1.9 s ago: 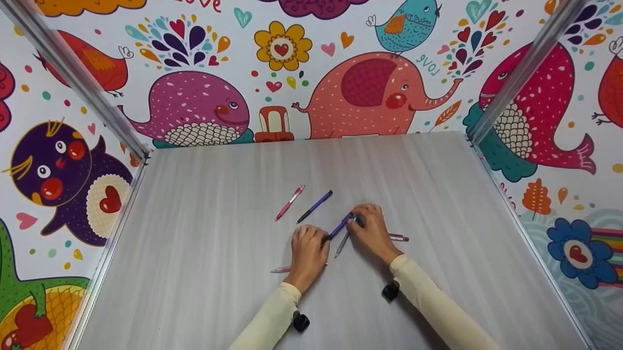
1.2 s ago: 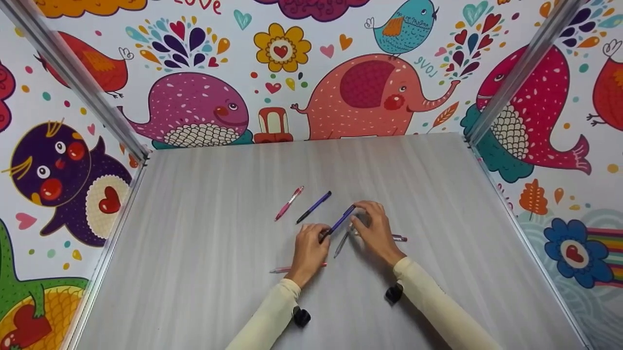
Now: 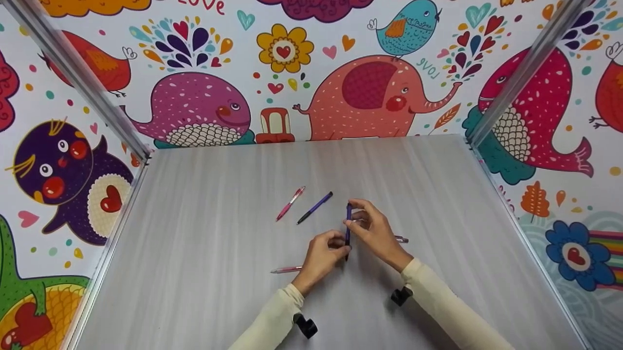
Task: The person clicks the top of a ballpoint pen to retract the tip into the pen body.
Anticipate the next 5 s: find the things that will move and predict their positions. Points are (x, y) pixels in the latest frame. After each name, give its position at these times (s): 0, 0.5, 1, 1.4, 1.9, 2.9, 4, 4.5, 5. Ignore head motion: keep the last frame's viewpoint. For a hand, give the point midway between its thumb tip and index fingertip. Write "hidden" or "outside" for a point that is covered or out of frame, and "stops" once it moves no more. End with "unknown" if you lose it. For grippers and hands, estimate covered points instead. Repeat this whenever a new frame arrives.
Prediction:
purple pen with black grip: (348, 231) (347, 234) (347, 236) (347, 237) (347, 234) (347, 232) (338, 229) (328, 231) (312, 237)
left hand: (349, 249) (351, 252) (351, 253) (351, 253) (351, 249) (347, 249) (333, 243) (320, 244) (304, 248)
right hand: (346, 216) (343, 220) (343, 222) (342, 223) (343, 221) (349, 218) (351, 218) (346, 226) (334, 233)

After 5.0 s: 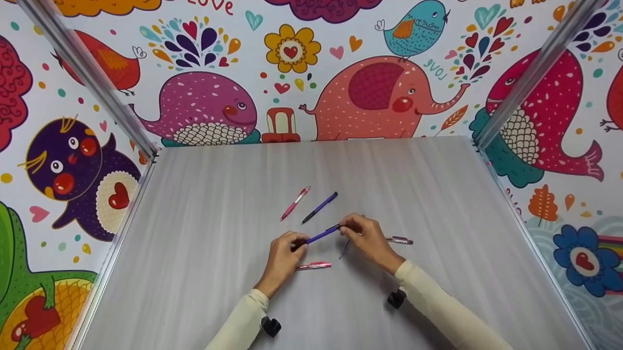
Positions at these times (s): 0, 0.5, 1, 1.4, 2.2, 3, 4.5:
purple pen with black grip: (316, 237) (305, 242) (292, 247) (285, 251) stops
left hand: (309, 248) (295, 251) (281, 256) (276, 258) (273, 258) (277, 251) (340, 247)
right hand: (338, 233) (327, 240) (312, 245) (307, 247) (304, 248) (317, 246) (358, 224)

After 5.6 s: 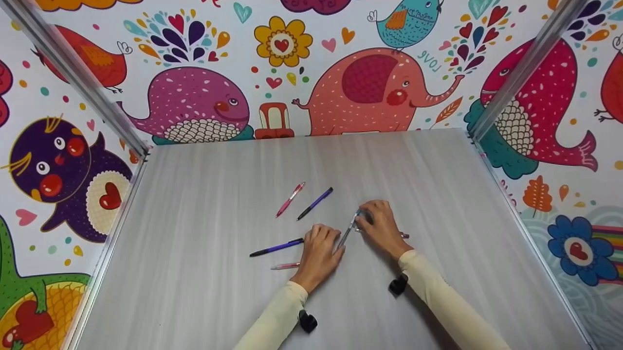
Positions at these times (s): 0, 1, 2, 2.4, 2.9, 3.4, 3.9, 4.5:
clear pen with light blue top: (347, 232) (347, 229) (347, 217) (344, 218) (344, 222) (343, 226) stops
right hand: (357, 217) (358, 216) (352, 205) (346, 205) (342, 211) (341, 216) stops

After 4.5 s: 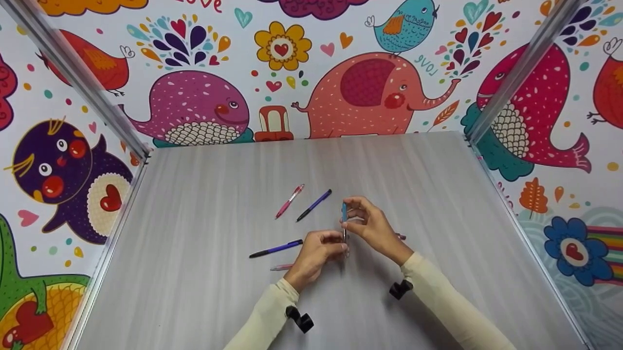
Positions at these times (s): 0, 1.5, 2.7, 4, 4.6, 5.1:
clear pen with light blue top: (345, 227) (345, 222) (352, 218) (369, 222) (369, 222) (359, 222)
left hand: (347, 247) (344, 245) (340, 230) (354, 228) (356, 228) (345, 215)
right hand: (342, 218) (343, 214) (368, 215) (388, 228) (389, 229) (385, 222)

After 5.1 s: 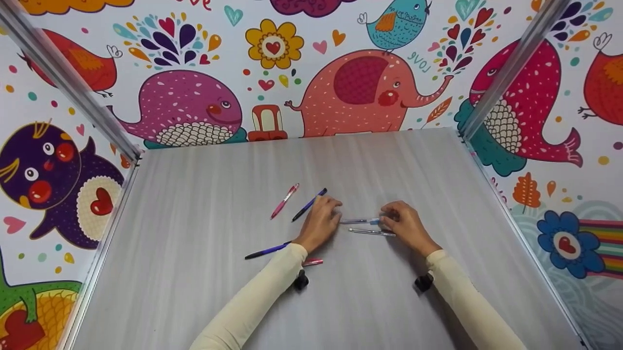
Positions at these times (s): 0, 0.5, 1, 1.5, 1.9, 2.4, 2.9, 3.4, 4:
purple pen with black grip: (309, 205) (309, 205) (309, 205) (310, 204) (310, 203) (311, 202) (312, 203) (320, 203) (330, 203)
left hand: (341, 214) (319, 209) (310, 212) (302, 216) (301, 217) (302, 218) (303, 219) (314, 219) (327, 221)
right hand: (381, 220) (358, 213) (345, 206) (334, 200) (326, 198) (324, 198) (324, 200) (333, 194) (337, 192)

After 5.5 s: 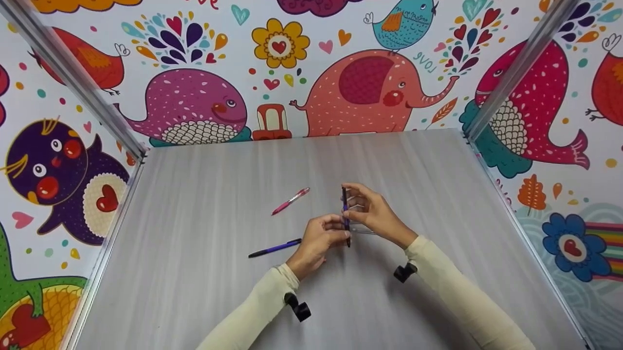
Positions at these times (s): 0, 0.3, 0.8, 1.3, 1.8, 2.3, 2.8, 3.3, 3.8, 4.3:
left hand: (349, 233) (348, 234) (348, 234) (348, 234) (343, 235) (335, 232) (328, 226) (327, 220) (328, 216) (328, 214)
right hand: (342, 204) (341, 206) (342, 206) (343, 205) (351, 200) (360, 202) (362, 208) (363, 211) stops

